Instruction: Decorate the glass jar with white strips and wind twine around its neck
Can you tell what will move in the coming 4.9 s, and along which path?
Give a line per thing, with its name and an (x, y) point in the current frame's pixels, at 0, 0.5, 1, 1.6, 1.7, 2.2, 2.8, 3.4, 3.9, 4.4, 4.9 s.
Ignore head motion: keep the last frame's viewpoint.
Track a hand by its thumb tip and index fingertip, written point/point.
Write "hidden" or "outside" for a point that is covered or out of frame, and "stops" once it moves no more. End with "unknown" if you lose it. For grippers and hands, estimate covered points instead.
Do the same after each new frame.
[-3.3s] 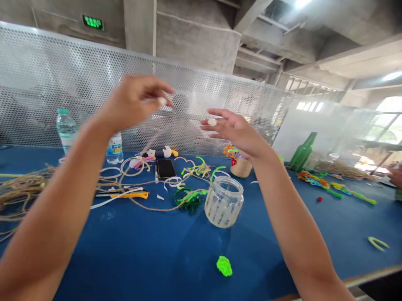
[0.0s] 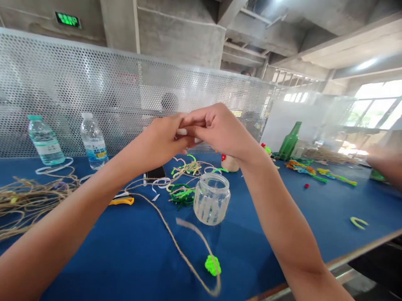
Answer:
clear glass jar with white strips: (211, 200) (211, 200) (211, 200) (212, 200) (211, 200) (212, 199) (210, 201) (206, 199) (204, 201) (203, 201) (199, 205)
length of brown twine: (176, 242) (200, 275) (171, 233) (196, 185) (195, 186) (192, 183) (190, 181) (189, 181) (192, 191) (190, 192) (194, 196)
left hand: (190, 139)/(192, 130) (208, 221)/(200, 215) (231, 274)/(229, 282) (179, 184)/(189, 185) (179, 186)/(189, 186) (177, 181)/(186, 181) (176, 184)/(183, 185) (178, 186)/(182, 185) (180, 193)/(180, 197) (181, 194)/(181, 197) (182, 198)/(185, 199)
right hand: (181, 131)/(174, 137) (216, 174)/(209, 179) (219, 168)/(218, 168) (234, 205)/(211, 189) (231, 205)/(209, 188) (213, 184)/(219, 191) (212, 190)/(215, 196) (208, 194)/(211, 193) (212, 197)/(215, 198) (205, 200)/(201, 197) (203, 196)/(214, 201)

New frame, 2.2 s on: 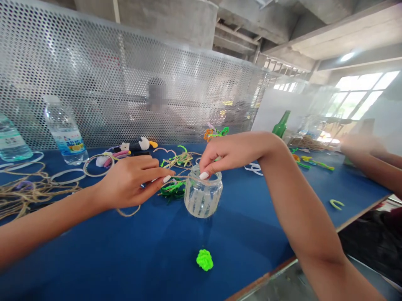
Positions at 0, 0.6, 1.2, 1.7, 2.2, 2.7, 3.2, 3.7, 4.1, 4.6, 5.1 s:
clear glass jar with white strips: (203, 192) (200, 194) (197, 192) (195, 194) (193, 195) (188, 199) (187, 199) (185, 200) (183, 200) (183, 201) (176, 200)
length of brown twine: (180, 177) (177, 175) (177, 175) (180, 187) (178, 188) (182, 193) (179, 189) (179, 191) (177, 191) (166, 187) (169, 192)
left hand: (162, 176)/(173, 175) (161, 179)/(170, 180) (163, 181)/(168, 180) (166, 190)/(167, 194) (166, 191)/(167, 194) (168, 196)/(172, 196) (168, 193)/(167, 196) (166, 191)/(165, 196) (163, 186)/(147, 198) (156, 191)/(144, 202) (153, 190)/(144, 206)
right hand: (204, 177)/(210, 185) (203, 184)/(206, 191) (198, 189)/(202, 187) (203, 191)/(206, 193) (195, 197)/(191, 192) (192, 192)/(206, 197) (194, 206)/(194, 200) (186, 195)/(200, 202) (178, 199)/(207, 197) (174, 197)/(192, 194) (180, 206)/(183, 203)

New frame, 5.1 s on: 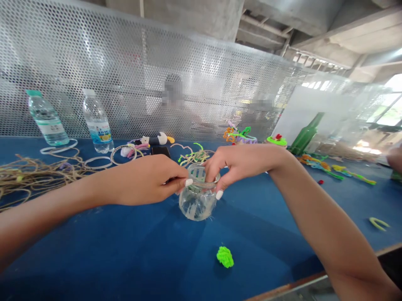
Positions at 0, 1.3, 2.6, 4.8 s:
clear glass jar with white strips: (199, 194) (192, 204) (192, 213) (193, 216)
length of brown twine: (199, 185) (195, 194) (186, 203) (189, 202)
left hand: (184, 181)/(174, 195) (179, 198)/(165, 208) (154, 202)/(146, 218) (167, 201)/(161, 213)
right hand: (212, 200)/(211, 198) (212, 222)/(205, 208) (201, 225)/(203, 214) (193, 212)/(215, 219)

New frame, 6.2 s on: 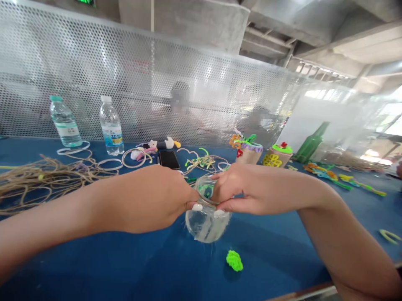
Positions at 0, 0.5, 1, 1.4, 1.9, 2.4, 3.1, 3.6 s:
clear glass jar with white strips: (208, 212) (210, 213) (209, 217) (209, 217) (208, 212) (211, 210) (204, 207) (204, 205)
length of brown twine: (207, 202) (208, 203) (207, 206) (207, 205) (205, 202) (210, 205) (205, 200) (200, 192)
left hand: (181, 201)/(172, 213) (188, 200)/(173, 213) (187, 201)/(173, 214) (183, 200)/(173, 213) (183, 198)/(171, 210) (185, 199)/(175, 211) (185, 196)/(174, 208) (180, 193)/(172, 203)
right hand: (217, 207)/(240, 217) (219, 212)/(241, 215) (218, 214)/(242, 220) (225, 211)/(236, 223) (220, 212)/(241, 218) (225, 221)/(209, 204) (217, 202)/(237, 214) (206, 199)/(212, 207)

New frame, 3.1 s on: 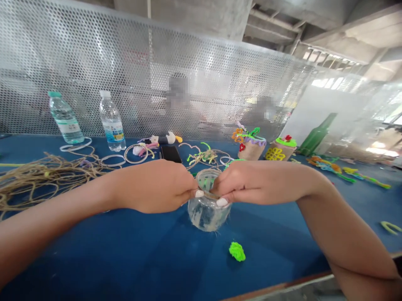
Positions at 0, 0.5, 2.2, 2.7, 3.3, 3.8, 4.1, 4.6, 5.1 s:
clear glass jar with white strips: (209, 203) (209, 201) (202, 191) stops
length of brown twine: (209, 196) (204, 188) (200, 181) (198, 179) (198, 178) (197, 178) (199, 178) stops
left hand: (190, 192)/(179, 204) (184, 189)/(176, 199) (178, 183)/(168, 191) (184, 180)/(172, 187) (184, 181)/(171, 187) (188, 179)/(172, 187) stops
right hand: (222, 198)/(242, 209) (211, 195)/(217, 202) (211, 183)/(210, 194) (206, 183)/(219, 194) (203, 183)/(217, 191) unknown

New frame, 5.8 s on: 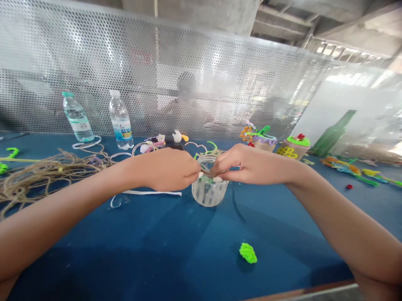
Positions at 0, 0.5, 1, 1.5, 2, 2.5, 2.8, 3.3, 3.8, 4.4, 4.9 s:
clear glass jar with white strips: (212, 185) (211, 182) (215, 189) (214, 187) (210, 188) (213, 192) (214, 193) (213, 193) (210, 189) (271, 172) (314, 161)
length of brown twine: (207, 172) (205, 166) (212, 178) (208, 174) (207, 176) (209, 180) (211, 180) (208, 178) (213, 181) (206, 184) (195, 125)
left hand: (195, 175)/(182, 182) (197, 169)/(183, 177) (198, 174)/(184, 182) (195, 172)/(182, 182) (195, 172)/(180, 183) (196, 178)/(181, 184) (195, 179)/(182, 186) (187, 181)/(175, 188) (193, 184)/(182, 191) (179, 180)/(167, 187) unknown

